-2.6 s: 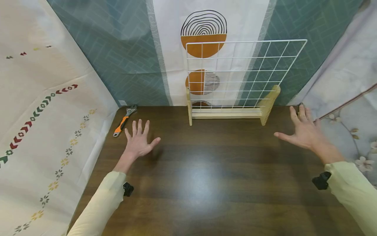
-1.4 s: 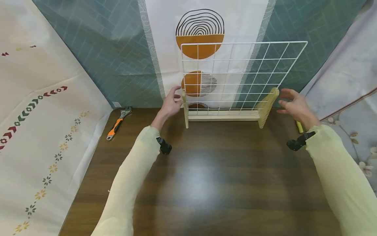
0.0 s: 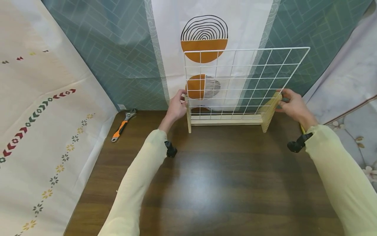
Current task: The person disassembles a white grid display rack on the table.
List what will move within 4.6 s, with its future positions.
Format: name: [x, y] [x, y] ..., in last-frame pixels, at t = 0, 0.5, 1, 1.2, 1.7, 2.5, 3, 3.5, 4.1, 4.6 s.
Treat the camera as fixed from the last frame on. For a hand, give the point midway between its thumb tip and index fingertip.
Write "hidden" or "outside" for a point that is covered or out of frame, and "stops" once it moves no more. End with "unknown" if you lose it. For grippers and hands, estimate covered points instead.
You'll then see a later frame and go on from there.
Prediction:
white wire grid panel: [235, 88] [234, 91] [233, 93] [233, 94] [232, 97] [230, 102] [229, 104] [226, 108] [223, 111] [220, 113]
wooden rack base: [227, 119] [226, 122] [225, 124] [225, 125] [225, 128] [223, 132] [222, 135] [220, 138] [219, 142] [216, 144]
left hand: [185, 97] [183, 101] [182, 105] [181, 106] [180, 110] [178, 115] [175, 119] [172, 123] [169, 128] [165, 131]
right hand: [277, 97] [277, 99] [276, 101] [275, 102] [275, 105] [274, 109] [273, 112] [271, 115] [269, 117] [266, 117]

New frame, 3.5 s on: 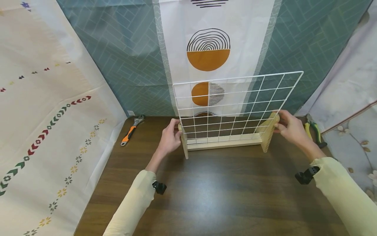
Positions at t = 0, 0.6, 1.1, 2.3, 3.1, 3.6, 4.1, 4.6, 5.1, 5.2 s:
white wire grid panel: [230, 112] [227, 115] [224, 117] [213, 120] [207, 122] [203, 123] [198, 124] [195, 125] stops
wooden rack base: [224, 142] [223, 145] [220, 146] [212, 149] [208, 149] [204, 150] [201, 150] [198, 151] stops
left hand: [178, 127] [175, 131] [172, 134] [163, 139] [157, 142] [154, 144] [149, 147] [146, 148] stops
right hand: [273, 119] [271, 121] [268, 121] [258, 121] [251, 120] [247, 121] [242, 121] [239, 120] [226, 122] [216, 124]

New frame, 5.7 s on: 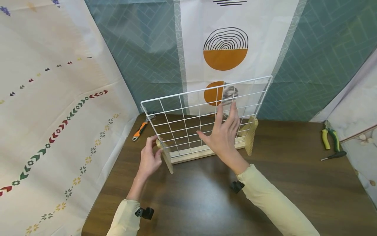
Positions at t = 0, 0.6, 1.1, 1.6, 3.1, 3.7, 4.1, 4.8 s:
white wire grid panel: [207, 121] [207, 121] [206, 121] [207, 121] [205, 104] [205, 95] [206, 89] [211, 77]
right hand: [206, 118] [206, 117] [206, 117] [206, 117] [205, 98] [207, 90] [208, 84] [213, 74]

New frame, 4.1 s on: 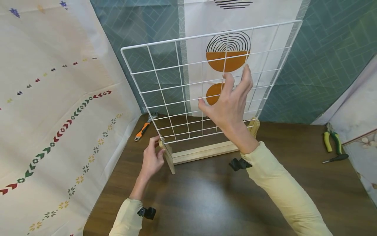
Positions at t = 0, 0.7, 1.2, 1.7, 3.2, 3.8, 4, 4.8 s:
white wire grid panel: [209, 90] [214, 78] [221, 71] [240, 77] [249, 91] [252, 94] [253, 95] [256, 98]
wooden rack base: [209, 151] [208, 151] [209, 151] [209, 151] [205, 149] [204, 148] [203, 148] [200, 147]
left hand: [160, 144] [160, 144] [160, 143] [160, 144] [157, 148] [156, 150] stops
right hand: [211, 85] [216, 75] [225, 71] [238, 75] [247, 86] [249, 88] [250, 89] [251, 91]

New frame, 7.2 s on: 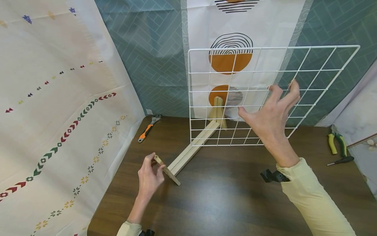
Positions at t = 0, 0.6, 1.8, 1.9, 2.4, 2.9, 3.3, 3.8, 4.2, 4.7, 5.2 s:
white wire grid panel: [259, 102] [259, 103] [261, 105] [261, 105] [261, 105] [261, 107] [260, 107] [260, 108] [260, 109] [259, 110] [258, 112]
wooden rack base: [196, 146] [194, 146] [192, 146] [192, 146] [190, 146] [187, 146] [186, 145] stops
left hand: [157, 160] [158, 161] [157, 165] [157, 165] [158, 166] [157, 167] [158, 167] [158, 167] [158, 167] [159, 167] [162, 167]
right hand: [255, 94] [254, 96] [256, 99] [256, 99] [256, 100] [256, 100] [256, 101] [256, 101] [256, 102] [255, 104] [254, 105]

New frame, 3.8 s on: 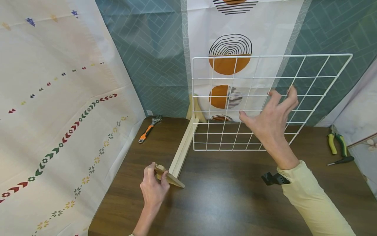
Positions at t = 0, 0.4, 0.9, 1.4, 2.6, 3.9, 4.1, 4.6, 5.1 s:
white wire grid panel: [259, 108] [259, 108] [258, 110] [257, 112] [255, 121] [247, 137] [246, 139] [244, 142] [242, 145]
left hand: [159, 167] [159, 167] [160, 167] [162, 166] [166, 167] stops
right hand: [255, 101] [255, 102] [255, 104] [253, 105] [251, 114] [245, 127] [245, 128] [243, 130] [241, 132]

